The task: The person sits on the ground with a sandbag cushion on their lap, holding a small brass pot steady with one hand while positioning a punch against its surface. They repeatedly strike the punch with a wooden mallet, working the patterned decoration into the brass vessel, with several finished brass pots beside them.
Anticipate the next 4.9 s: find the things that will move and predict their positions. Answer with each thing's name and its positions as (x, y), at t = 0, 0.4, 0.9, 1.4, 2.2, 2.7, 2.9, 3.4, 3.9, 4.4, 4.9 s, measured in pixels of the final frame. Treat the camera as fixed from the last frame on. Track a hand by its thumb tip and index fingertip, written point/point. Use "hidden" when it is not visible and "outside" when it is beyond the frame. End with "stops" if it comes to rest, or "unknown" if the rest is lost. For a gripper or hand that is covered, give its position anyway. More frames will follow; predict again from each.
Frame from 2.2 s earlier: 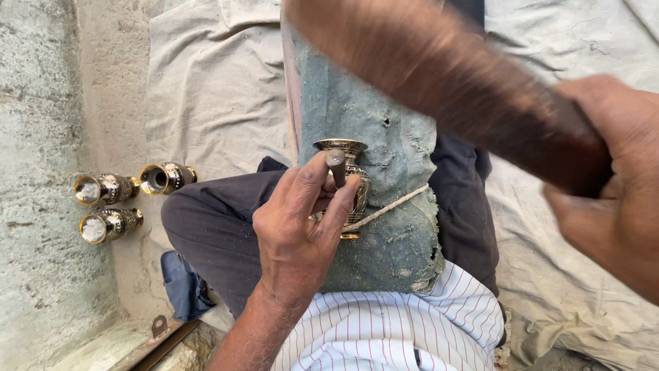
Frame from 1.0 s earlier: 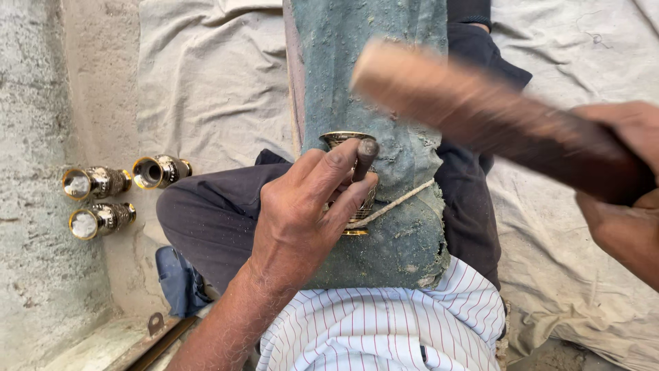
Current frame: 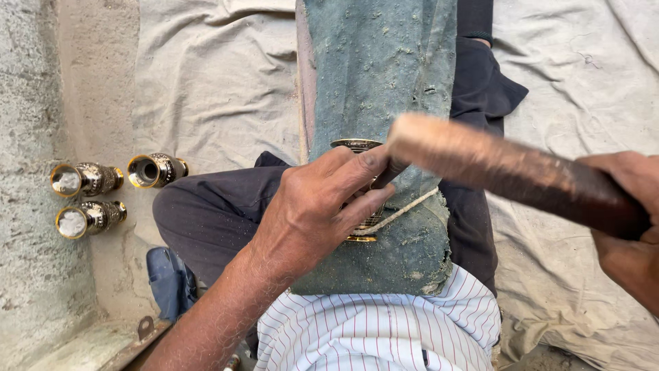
wooden mallet stick: (520, 173) (537, 181) (548, 152) (573, 68) (511, 101) (507, 74) (507, 90) outside (611, 2) (488, 74) outside
steel engraving punch: (388, 173) (395, 172) (397, 176) (368, 147) (363, 149) (360, 146) (358, 145) (359, 144) (349, 147) stops
left hand: (389, 196)/(392, 150) (389, 198)/(396, 153) (393, 195)/(398, 151) (379, 178)/(369, 129) (377, 176)/(361, 130) (376, 171)/(358, 127) (375, 173)/(354, 125) (374, 172)/(355, 126) (370, 167)/(345, 131) stops
right hand: (574, 194)/(574, 160) (590, 202)/(585, 178) (585, 213)/(602, 184) (604, 173)/(601, 160) (602, 121)/(593, 91) (610, 115)/(601, 91) (606, 106)/(593, 85) (622, 61)/(616, 43) (617, 86)/(609, 75) (637, 99)/(579, 56) (632, 102)/(597, 64)

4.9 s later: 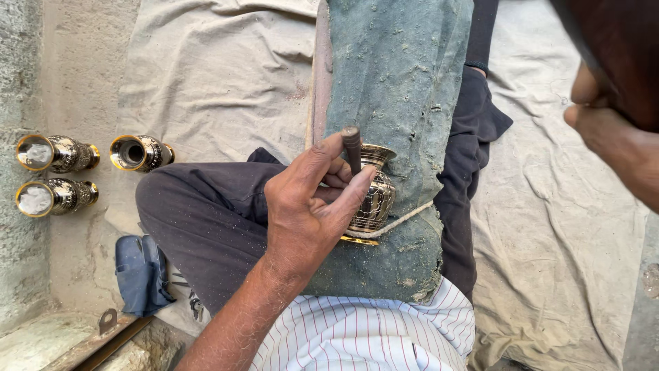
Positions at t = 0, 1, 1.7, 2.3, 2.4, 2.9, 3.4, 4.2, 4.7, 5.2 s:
wooden mallet stick: (618, 52) (481, 70) (424, 123) (568, 222) (590, 199) (576, 189) outside (647, 164) (637, 157) (658, 96)
steel engraving punch: (353, 150) (354, 153) (330, 172) (381, 149) (405, 159) (434, 182) (434, 178) (426, 169) (426, 162) (426, 161)
small engraved brass pot: (368, 195) (368, 195) (364, 194) (360, 196) (359, 208) stops
left hand: (369, 175)/(351, 134) (370, 177)/(354, 138) (341, 196)/(334, 162) (383, 188)/(383, 139) (400, 195)/(409, 139) (416, 210)/(446, 161) (413, 208)/(438, 158) (417, 199)/(432, 147) (415, 197)/(431, 142) (415, 195)/(429, 137)
right hand: (598, 143)/(573, 106) (585, 125)/(565, 92) (448, 223)/(443, 171) (452, 231)/(483, 195) (477, 230)/(507, 201) (602, 241)/(612, 213) (619, 226)/(606, 199) (563, 185)/(583, 137) (554, 167)/(584, 117) (592, 198)/(601, 158)

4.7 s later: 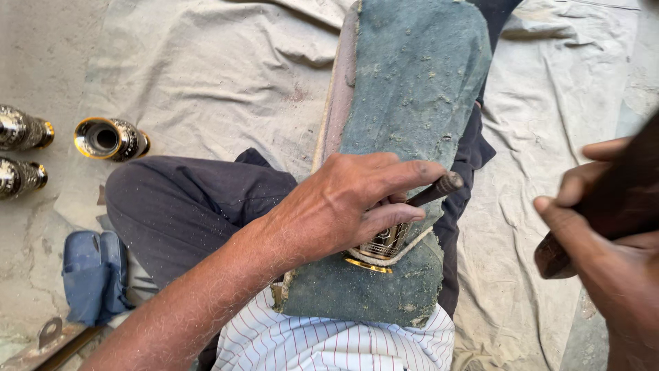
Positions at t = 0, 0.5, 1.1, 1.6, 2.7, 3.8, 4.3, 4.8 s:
wooden mallet stick: (613, 206) (625, 151) (637, 264) (636, 262) (577, 180) (641, 37) outside (653, 303)
steel engraving punch: (433, 191) (433, 189) (433, 184) (437, 185) (420, 181) (378, 172) (436, 189) (439, 189)
left hand: (419, 223)/(441, 172) (418, 221)/(439, 167) (419, 218)/(442, 161) (420, 219)/(443, 161) (416, 210)/(429, 161) (393, 201)/(377, 171) (418, 223)/(441, 172) (423, 224)/(444, 172)
right hand: (539, 205)/(571, 164) (560, 233)/(572, 198) (594, 229)/(611, 227) (606, 233)/(618, 204) (610, 219)/(610, 197) (612, 138)/(640, 137) (603, 219)/(642, 239) (636, 240)/outside

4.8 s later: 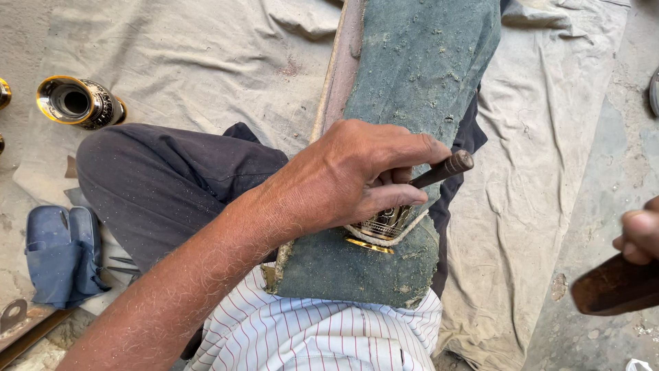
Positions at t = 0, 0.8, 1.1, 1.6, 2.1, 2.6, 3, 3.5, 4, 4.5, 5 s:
wooden mallet stick: (618, 286) (539, 74) (525, 93) (494, 138) (484, 170) (490, 192) (547, 274) (563, 248) (555, 240) (525, 267) (587, 324)
steel engraving punch: (441, 171) (365, 162) (371, 164) (343, 166) (328, 169) (322, 161) (414, 185) (425, 198) (435, 203) (443, 213) (448, 225)
small engraved brass pot: (381, 222) (381, 222) (381, 222) (379, 196) (376, 196) (369, 195) (369, 242) stops
left hand: (423, 207)/(448, 153) (389, 185)/(370, 169) (388, 185)/(374, 162) (352, 189)/(351, 155) (333, 191)/(331, 153) (331, 186)/(332, 148) (398, 216)/(424, 168) (407, 220)/(438, 177) (413, 225)/(443, 187) (415, 236)/(459, 197) (418, 245)/(465, 212)
right hand: (608, 228)/(631, 255) (600, 179)/(619, 177) (600, 169)/(614, 158) (453, 225)/(454, 191) (425, 241)/(432, 201) (426, 260)/(433, 227) (475, 286)/(508, 243) (481, 292)/(505, 268) (487, 302)/(507, 282) (500, 315)/(527, 301) (504, 322)/(527, 318)

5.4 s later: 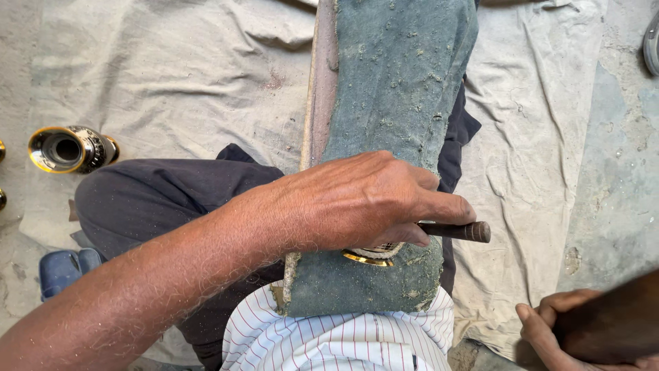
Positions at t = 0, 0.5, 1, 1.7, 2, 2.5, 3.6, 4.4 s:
wooden mallet stick: (616, 319) (631, 349) (622, 358) (560, 315) (607, 340) (559, 322) (506, 240) (438, 154)
steel engraving punch: (455, 230) (460, 238) (461, 241) (452, 249) (453, 250) (454, 251) (370, 185) (347, 184)
small engraved brass pot: (373, 251) (373, 251) (373, 251) (373, 251) (373, 251) (373, 251) (378, 207) (370, 209)
left hand: (421, 251)/(471, 221) (427, 261)/(484, 228) (423, 260)/(475, 230) (414, 265)/(471, 238) (415, 263)/(469, 237) (419, 266)/(475, 243) (387, 210)/(373, 179) (364, 198)/(351, 163)
right hand: (516, 321)/(546, 307) (529, 325)/(561, 318) (539, 320)/(571, 324) (540, 344)/(559, 336) (528, 324)/(549, 334) (524, 330)/(543, 359) (489, 272)/(495, 253) (513, 176)/(506, 138)

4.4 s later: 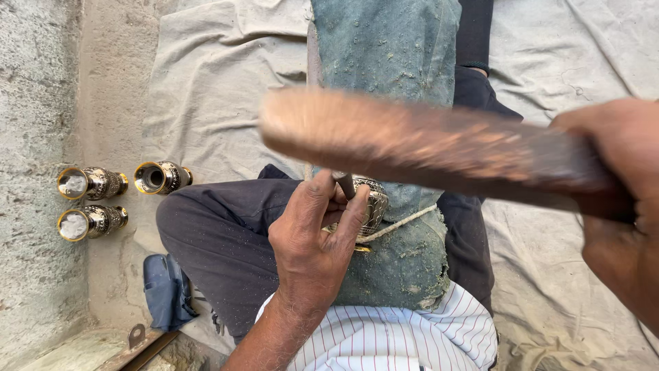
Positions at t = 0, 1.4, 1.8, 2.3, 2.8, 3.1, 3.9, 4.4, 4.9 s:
wooden mallet stick: (448, 149) (463, 146) (483, 159) (534, 114) (551, 141) (527, 158) (509, 55) (498, 123) (485, 120)
steel engraving punch: (345, 183) (362, 178) (370, 180) (377, 180) (384, 180) (384, 183) (339, 172) (351, 174) (353, 169)
left hand: (365, 196)/(345, 163) (375, 201)/(362, 154) (382, 201)/(370, 162) (380, 205)/(374, 157) (386, 204)/(385, 162) (389, 205)/(391, 163) (367, 189)/(349, 181) (371, 191)/(355, 160) (376, 188)/(359, 158)
right hand: (539, 163)/(521, 122) (566, 195)/(537, 150) (561, 195)/(550, 154) (574, 197)/(574, 158) (572, 200)/(575, 177) (576, 204)/(579, 181) (603, 144)/(604, 142) (592, 125)/(585, 107) (586, 121)/(567, 89)

